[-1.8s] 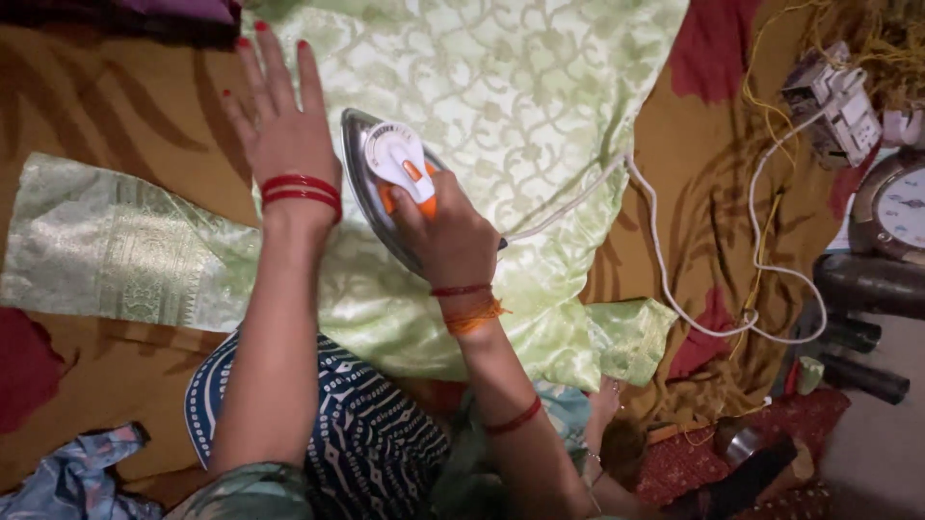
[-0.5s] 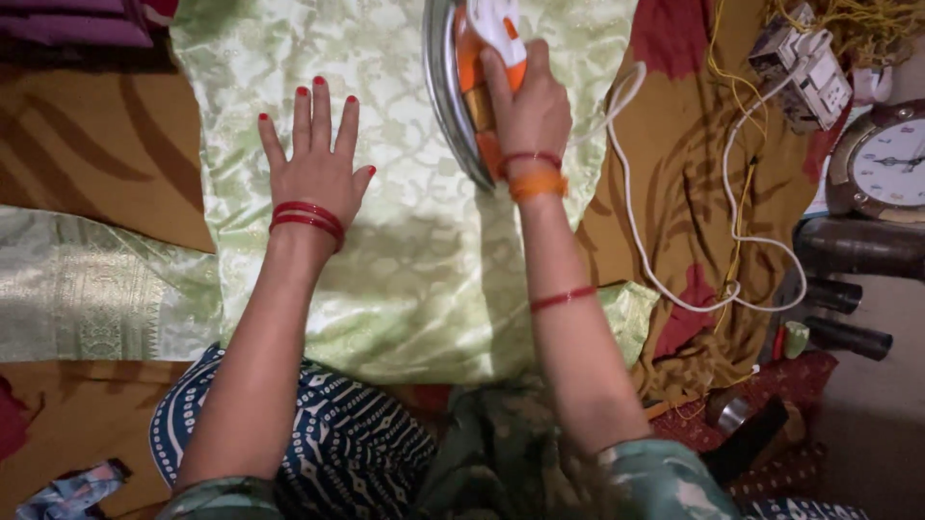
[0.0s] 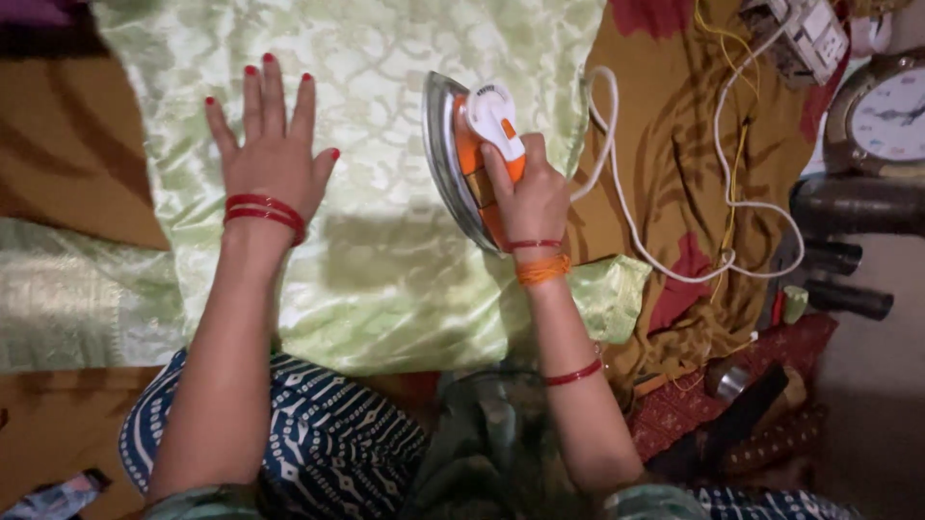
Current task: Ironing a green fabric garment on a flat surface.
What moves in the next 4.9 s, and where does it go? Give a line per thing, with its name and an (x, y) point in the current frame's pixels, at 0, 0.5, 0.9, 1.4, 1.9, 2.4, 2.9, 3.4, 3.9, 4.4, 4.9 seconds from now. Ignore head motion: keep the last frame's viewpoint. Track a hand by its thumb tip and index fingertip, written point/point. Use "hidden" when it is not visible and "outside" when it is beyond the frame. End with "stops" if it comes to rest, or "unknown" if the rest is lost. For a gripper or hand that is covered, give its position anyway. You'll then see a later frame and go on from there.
orange and white electric iron: (478, 159) (505, 61) (532, 174) (558, 101) (553, 143) (563, 66) (496, 112) (475, 69) (426, 93) (420, 97) (389, 76)
left hand: (334, 154)/(302, 76) (333, 160)/(303, 80) (333, 156)/(302, 76) (333, 159)/(304, 81) (338, 159)/(309, 79) (333, 162)/(306, 81) (332, 158)/(305, 78) (338, 160)/(309, 79) (330, 157)/(301, 76) (314, 148)/(282, 71) (312, 146)/(278, 67)
right hand: (485, 144)/(516, 147) (515, 21)/(552, 6) (543, 164)/(572, 158) (572, 78)/(602, 78) (566, 128)/(596, 127) (575, 33)/(603, 31) (508, 98)/(542, 97) (485, 38)/(505, 26) (436, 86)/(470, 73) (423, 71)/(458, 57) (395, 68)/(435, 55)

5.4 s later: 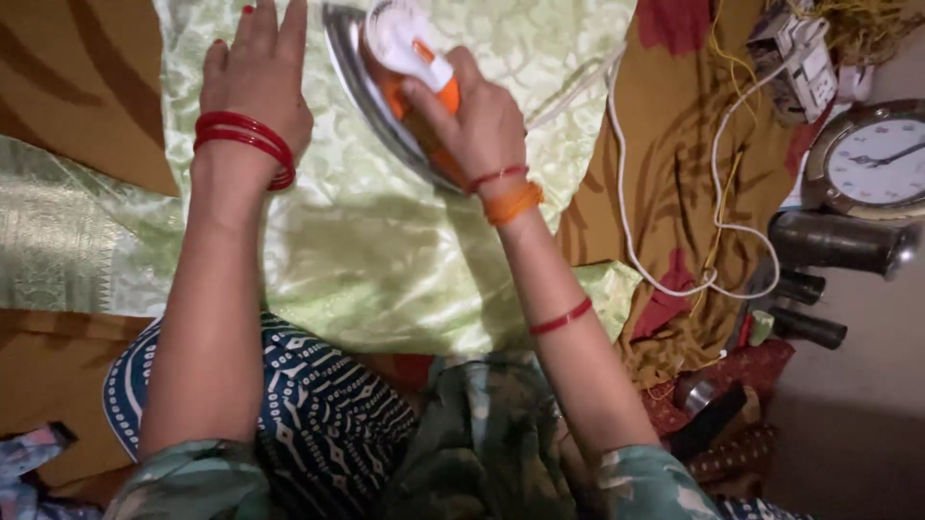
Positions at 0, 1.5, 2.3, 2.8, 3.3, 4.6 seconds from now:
orange and white electric iron: (400, 92) (403, 34) (441, 52) (482, 106) (523, 37) (555, 96)
left hand: (284, 95)/(293, 0) (335, 110)/(294, 12) (358, 123)/(334, 32) stops
right hand: (409, 78)/(449, 65) (408, 6)/(456, 1) (453, 29)/(494, 30) (497, 88)/(531, 94) outside/(574, 3) (574, 76)/(601, 70)

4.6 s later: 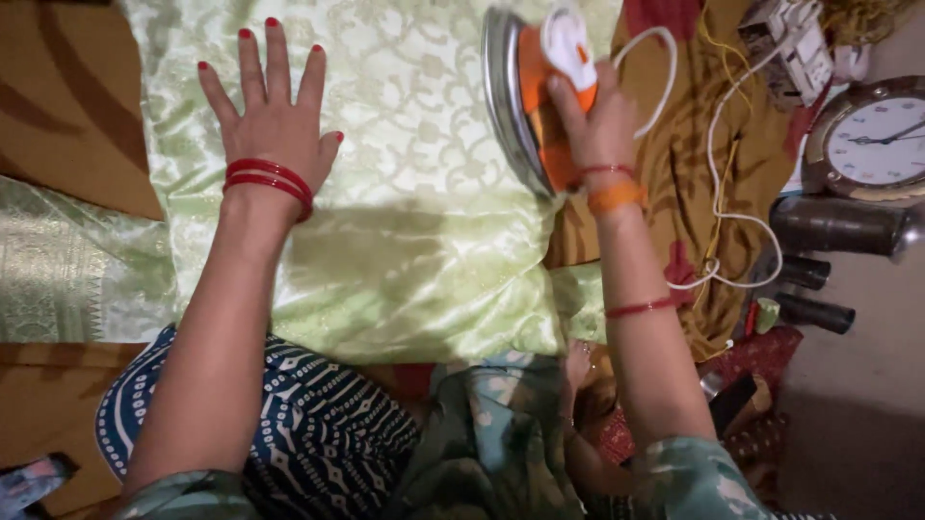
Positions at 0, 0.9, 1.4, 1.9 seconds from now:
orange and white electric iron: (539, 98) (578, 114) (590, 115) (655, 143)
right hand: (557, 78)/(585, 70) (593, 97)/(619, 91) (605, 102)/(631, 102) (679, 135)/(694, 126)

